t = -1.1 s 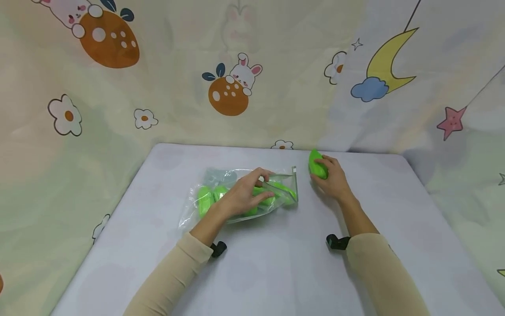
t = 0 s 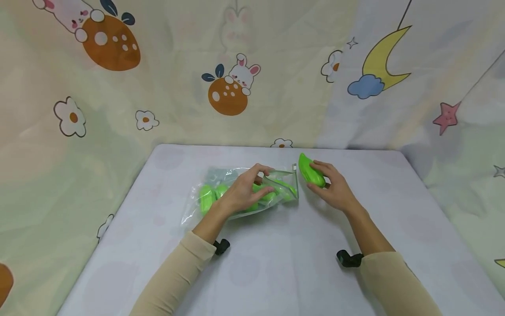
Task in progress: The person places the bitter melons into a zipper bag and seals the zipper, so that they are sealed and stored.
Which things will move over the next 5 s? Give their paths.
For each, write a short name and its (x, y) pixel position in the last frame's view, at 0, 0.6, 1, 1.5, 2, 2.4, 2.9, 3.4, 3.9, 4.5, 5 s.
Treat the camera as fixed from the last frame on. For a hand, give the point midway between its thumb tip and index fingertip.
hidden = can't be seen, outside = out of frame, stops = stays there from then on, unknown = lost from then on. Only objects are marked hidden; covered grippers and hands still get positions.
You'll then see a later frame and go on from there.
green bitter melon: (311, 172) (313, 184) (310, 187) (305, 188) (296, 186) (293, 185) (291, 185) (291, 184) (290, 184) (286, 186) (284, 186)
right hand: (312, 175) (317, 188) (314, 191) (309, 191) (301, 189) (299, 189) (298, 189) (300, 188) (302, 190) (297, 190) (296, 191)

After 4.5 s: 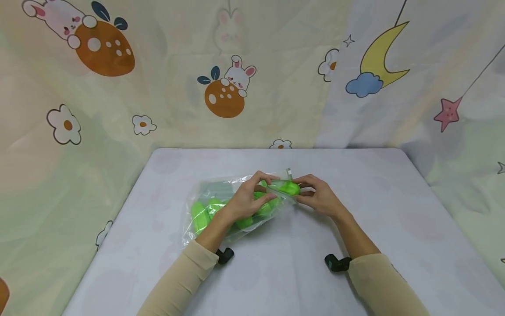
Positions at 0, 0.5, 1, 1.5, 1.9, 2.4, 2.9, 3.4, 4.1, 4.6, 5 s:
green bitter melon: (285, 188) (282, 188) (280, 189) (280, 190) (280, 190) (280, 190) (280, 190) (280, 190) (276, 186) (264, 168) (260, 156)
clear zipper bag of bitter melons: (238, 205) (236, 205) (235, 206) (237, 208) (240, 210) (242, 210) (242, 211) (242, 211) (244, 213) (255, 213) (261, 201)
left hand: (276, 192) (276, 192) (277, 193) (277, 196) (275, 196) (275, 187) (280, 183) (287, 175) (278, 166) (260, 150) (254, 134)
right hand: (296, 192) (295, 193) (294, 193) (301, 204) (304, 218) (303, 230) (304, 237) (303, 240) (311, 233) (323, 201) (331, 180)

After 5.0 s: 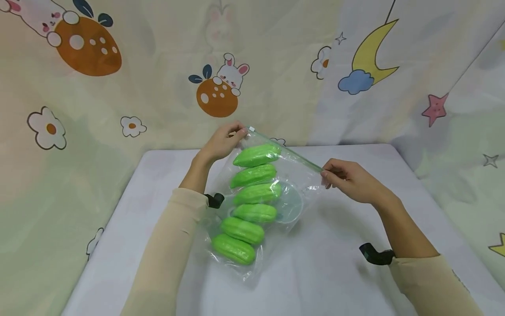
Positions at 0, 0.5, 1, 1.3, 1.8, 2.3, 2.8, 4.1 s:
green bitter melon: (257, 155) (258, 144) (257, 144) (262, 147) (284, 157) (295, 166) (296, 168) (296, 173)
clear zipper bag of bitter melons: (259, 201) (262, 187) (261, 186) (264, 188) (270, 192) (272, 198) stops
left hand: (249, 133) (246, 118) (245, 116) (251, 120) (269, 134) (277, 142) (274, 141) (260, 135)
right hand: (327, 178) (335, 167) (336, 169) (338, 173) (316, 155) (292, 139) (285, 144) (313, 167)

